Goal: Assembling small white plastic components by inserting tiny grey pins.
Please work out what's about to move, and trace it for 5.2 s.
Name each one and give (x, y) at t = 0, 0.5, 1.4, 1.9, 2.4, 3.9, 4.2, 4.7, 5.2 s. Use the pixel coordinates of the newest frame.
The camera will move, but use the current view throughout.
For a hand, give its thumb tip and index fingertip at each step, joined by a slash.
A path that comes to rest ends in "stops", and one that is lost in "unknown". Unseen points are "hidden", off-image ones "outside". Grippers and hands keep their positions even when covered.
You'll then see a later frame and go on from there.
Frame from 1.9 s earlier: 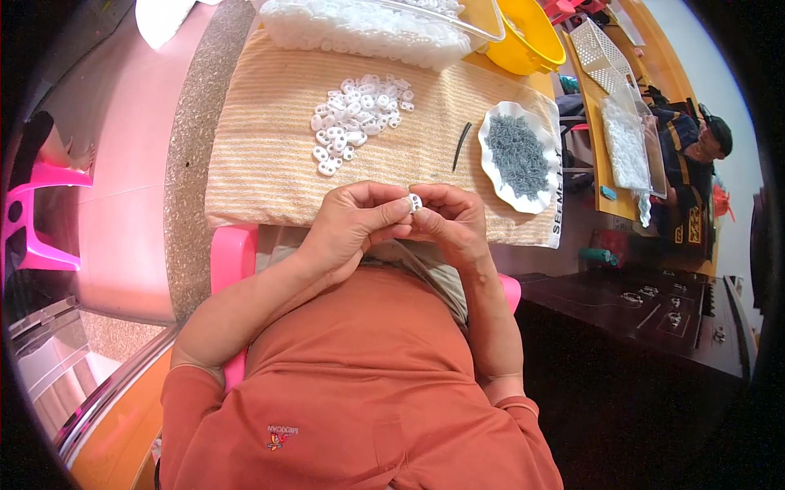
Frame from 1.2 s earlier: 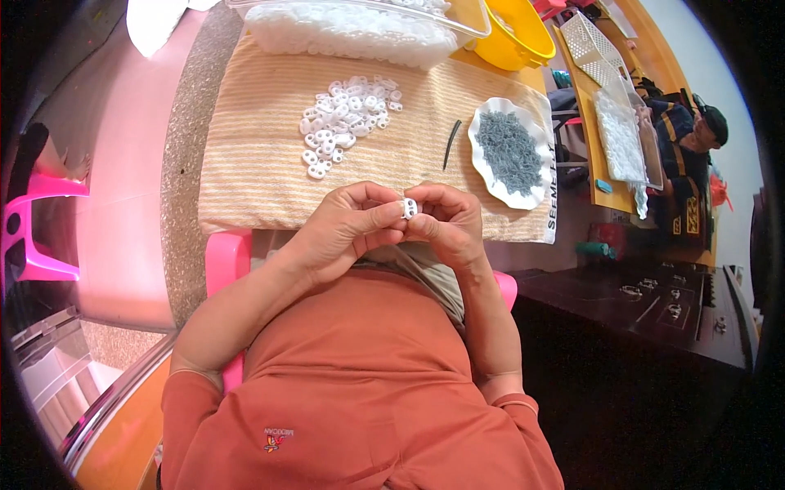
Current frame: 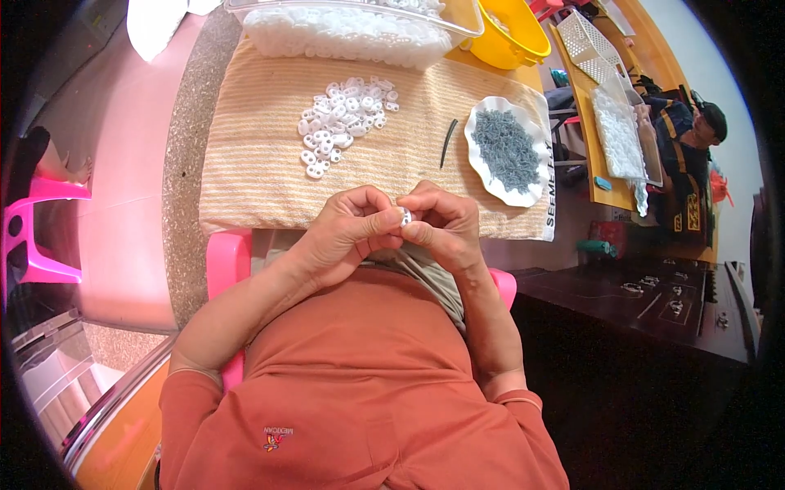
right hand: (405, 228)/(399, 203) (403, 226)/(399, 208) (393, 222)/(390, 197) (395, 225)/(392, 205) (391, 222)/(389, 204) (440, 179)/(442, 162) (539, 52)/(544, 45) (416, 133)/(415, 119) (383, 133)/(389, 126)

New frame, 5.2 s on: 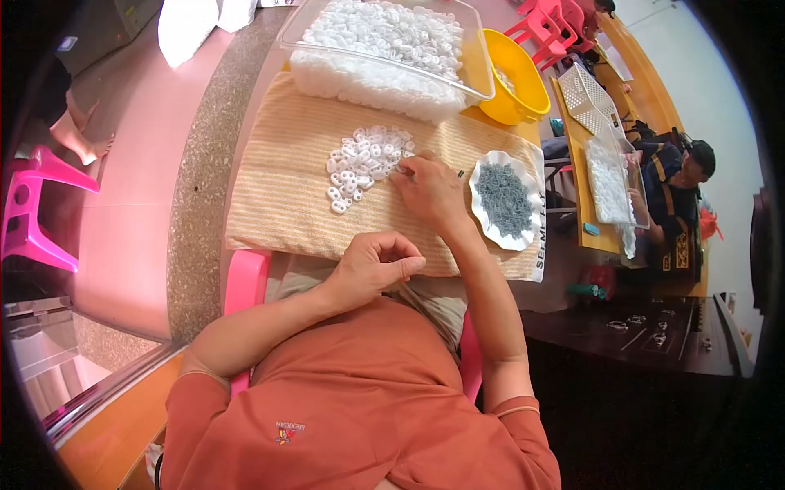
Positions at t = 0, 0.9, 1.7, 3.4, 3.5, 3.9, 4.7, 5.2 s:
small white plastic piece: hidden hidden (393, 226) (407, 234) stops
left hand: (420, 261)/(417, 262) (388, 219)/(401, 218) (386, 223)/(390, 216) (401, 236)/(404, 232) stops
right hand: (400, 176)/(405, 169) (399, 234)/(400, 223) (444, 223)/(442, 211) (414, 237)/(409, 232) stops

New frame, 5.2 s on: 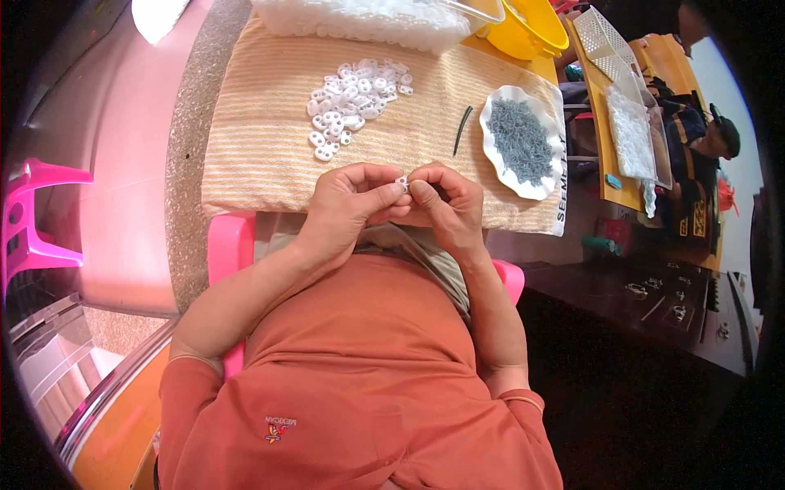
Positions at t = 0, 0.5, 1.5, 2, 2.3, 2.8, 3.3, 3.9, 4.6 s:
small white plastic piece: (402, 184) (402, 183) (404, 181) (404, 181) (401, 181) (405, 185) (404, 182) (393, 170) (388, 166)
left hand: (395, 186)/(399, 175) (396, 186)/(400, 177) (397, 184)/(401, 176) (397, 183)/(401, 174) (394, 182)/(397, 174) (397, 190)/(402, 176) (396, 184)/(399, 172) (385, 175)/(387, 162) (381, 172)/(381, 161)
right hand: (413, 183)/(410, 183) (415, 182)/(408, 186) (419, 180)/(409, 180) (426, 179)/(417, 174) (435, 169)/(427, 164) (393, 131)/(391, 118) (387, 126)/(390, 118) (414, 153)/(415, 146) (426, 161)/(423, 152)

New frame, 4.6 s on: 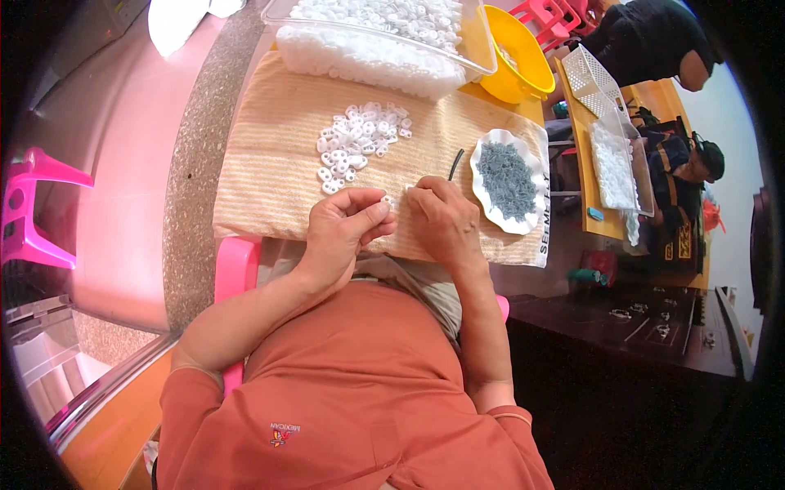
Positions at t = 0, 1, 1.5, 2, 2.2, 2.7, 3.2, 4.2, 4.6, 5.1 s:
small white plastic piece: (406, 190) (407, 191) (408, 194) (409, 197) (408, 200) (409, 203) stops
right hand: (420, 199)/(418, 190) (420, 199)/(413, 187) (415, 193)/(406, 184) (410, 202)/(406, 188) (407, 209)/(403, 189) (411, 213)/(405, 193) stops

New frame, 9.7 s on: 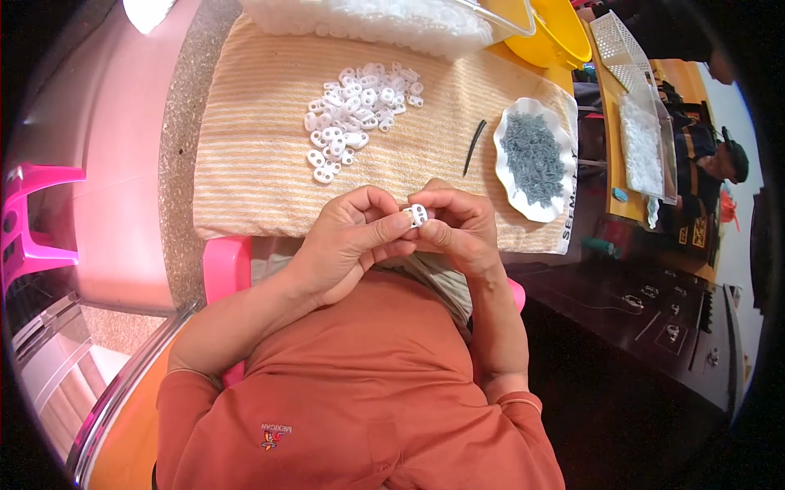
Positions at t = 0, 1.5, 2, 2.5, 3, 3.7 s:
left hand: (402, 214)/(398, 211) (406, 218)/(403, 217) (410, 223)/(410, 220) (434, 309)/(446, 292) (427, 327)/(434, 314) (432, 285)/(436, 269)
right hand: (423, 226)/(412, 201) (494, 156)/(488, 145) (546, 67)/(552, 52) (273, 365)/(270, 311) (334, 342)/(326, 304) (420, 109)/(422, 94)

